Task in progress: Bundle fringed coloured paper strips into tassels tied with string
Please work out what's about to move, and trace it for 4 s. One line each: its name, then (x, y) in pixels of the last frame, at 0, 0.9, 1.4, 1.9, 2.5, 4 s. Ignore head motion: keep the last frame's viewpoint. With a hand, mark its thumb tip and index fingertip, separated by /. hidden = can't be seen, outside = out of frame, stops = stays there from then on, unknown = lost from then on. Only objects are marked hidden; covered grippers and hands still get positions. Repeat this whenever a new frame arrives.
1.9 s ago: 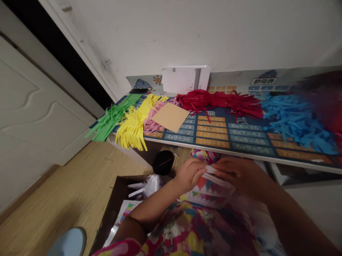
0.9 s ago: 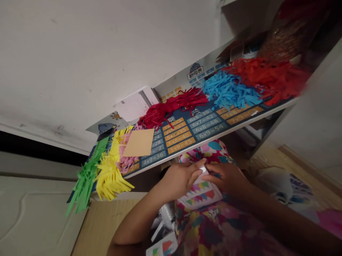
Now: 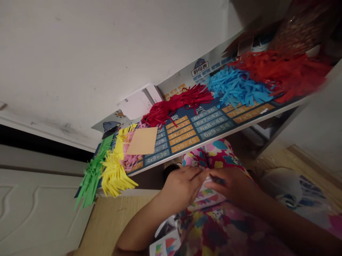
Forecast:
clear packet with tassel garland picture card: (206, 192) (213, 197) (212, 197) (205, 191) (203, 182) (186, 228)
tan paper sheet: (142, 141) (142, 141) (142, 141) (142, 141) (142, 141) (187, 176)
left hand: (204, 183)/(210, 172) (205, 202)/(209, 184) (203, 204)/(208, 186) (201, 200)/(203, 186) (179, 161)/(178, 153) (149, 176)/(146, 175)
right hand: (206, 183)/(208, 180) (207, 197)/(208, 190) (208, 196)/(210, 194) (212, 191)/(202, 180) (211, 153)/(207, 148) unknown

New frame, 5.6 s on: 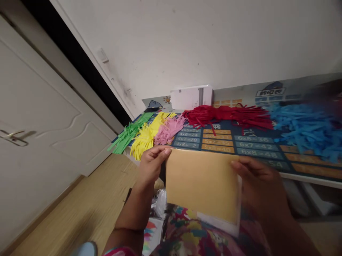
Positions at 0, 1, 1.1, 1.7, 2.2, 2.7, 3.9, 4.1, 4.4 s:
clear packet with tassel garland picture card: (219, 221) (208, 221) (208, 218) (223, 208) (231, 207) (236, 205) (240, 213) (222, 198) (222, 198)
tan paper sheet: (202, 185) (207, 192) (206, 191) (199, 197) (202, 195) (202, 196) (201, 200) (199, 172) (217, 124)
left hand: (171, 150)/(172, 149) (205, 173)/(206, 172) (205, 172)/(205, 174) (204, 169)/(202, 170) (205, 163)/(205, 170) (211, 164)/(211, 171) (217, 167)/(215, 175) (210, 142)/(208, 150) (213, 113)/(212, 107)

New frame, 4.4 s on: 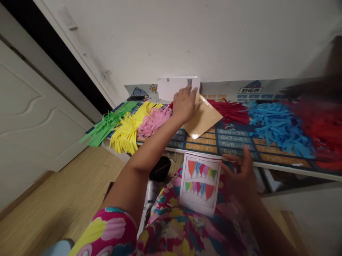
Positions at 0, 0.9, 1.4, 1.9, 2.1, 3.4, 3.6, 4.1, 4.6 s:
clear packet with tassel garland picture card: (200, 183) (209, 184) (209, 182) (204, 176) (204, 178) (207, 178) (207, 179) (207, 178) (204, 184)
left hand: (199, 106)/(198, 99) (200, 182)/(206, 178) (194, 183)/(201, 180) (190, 179)/(198, 173) (190, 180)/(198, 175) (191, 189)/(203, 181) (192, 190)/(204, 183) (190, 187)/(200, 178) (190, 191)/(199, 179)
right hand: (221, 160)/(243, 142) (217, 183)/(238, 162) (219, 184)/(237, 160) unknown

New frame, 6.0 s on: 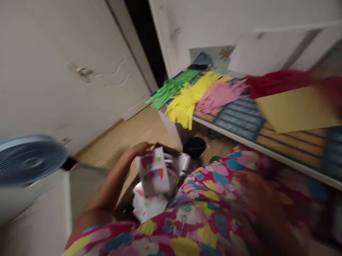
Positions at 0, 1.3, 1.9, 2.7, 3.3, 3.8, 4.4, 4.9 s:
tan paper sheet: (297, 110) (317, 91) (265, 144) (253, 167) (250, 166) (259, 169) (254, 192) (247, 181)
left hand: (157, 151)/(157, 146) (285, 73)/(281, 79) (240, 108)/(236, 110) (221, 138)/(214, 137) (226, 147)/(223, 138) (237, 151)/(229, 151) (241, 154)/(224, 142) (258, 172)/(250, 162)
right hand: (247, 174)/(236, 174) outside outside (314, 166)/(332, 152) (288, 172)/(290, 159) (312, 175)/(304, 176) (317, 183)/(310, 186) (269, 174)/(262, 178)

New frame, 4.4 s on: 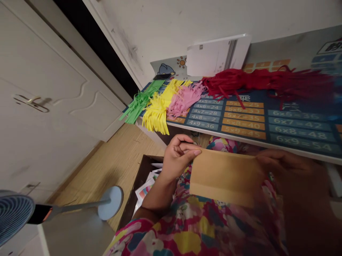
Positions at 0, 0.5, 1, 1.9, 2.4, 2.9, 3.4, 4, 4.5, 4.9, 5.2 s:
tan paper sheet: (226, 176) (220, 168) (224, 171) (224, 174) (223, 176) (223, 174) (229, 178) (227, 173) (231, 171) (235, 175) (232, 174)
left hand: (202, 150)/(191, 141) (219, 160)/(214, 153) (223, 161)/(224, 157) (213, 154)/(213, 158) (206, 153)/(206, 156) (202, 150)/(203, 152) (205, 151)/(206, 154) (202, 150)/(203, 151) (201, 150)/(201, 151) (203, 151)/(202, 151) (203, 152)/(203, 152)
right hand: (259, 155)/(258, 158) (229, 158)/(226, 163) (232, 159)/(229, 165) (233, 161)/(228, 165) (238, 163)/(237, 170) (241, 161)/(238, 165) (247, 162)/(238, 162) (247, 162)/(249, 163) (253, 160)/(255, 163) (257, 160)/(256, 157) (255, 158)/(259, 163)

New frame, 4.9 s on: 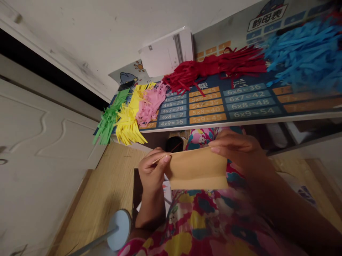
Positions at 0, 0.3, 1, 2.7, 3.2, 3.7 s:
tan paper sheet: (198, 169) (197, 168) (201, 174) (188, 163) (186, 159) (232, 94)
left hand: (168, 156)/(169, 155) (169, 156)/(171, 155) (190, 171)/(197, 168) (166, 148)/(170, 147) (164, 148)/(167, 146) (175, 134)/(184, 133)
right hand: (211, 148)/(209, 147) (210, 147)/(216, 149) (208, 158)/(210, 160) (204, 146)/(203, 147) (205, 161)/(205, 158) (254, 94)/(244, 100)

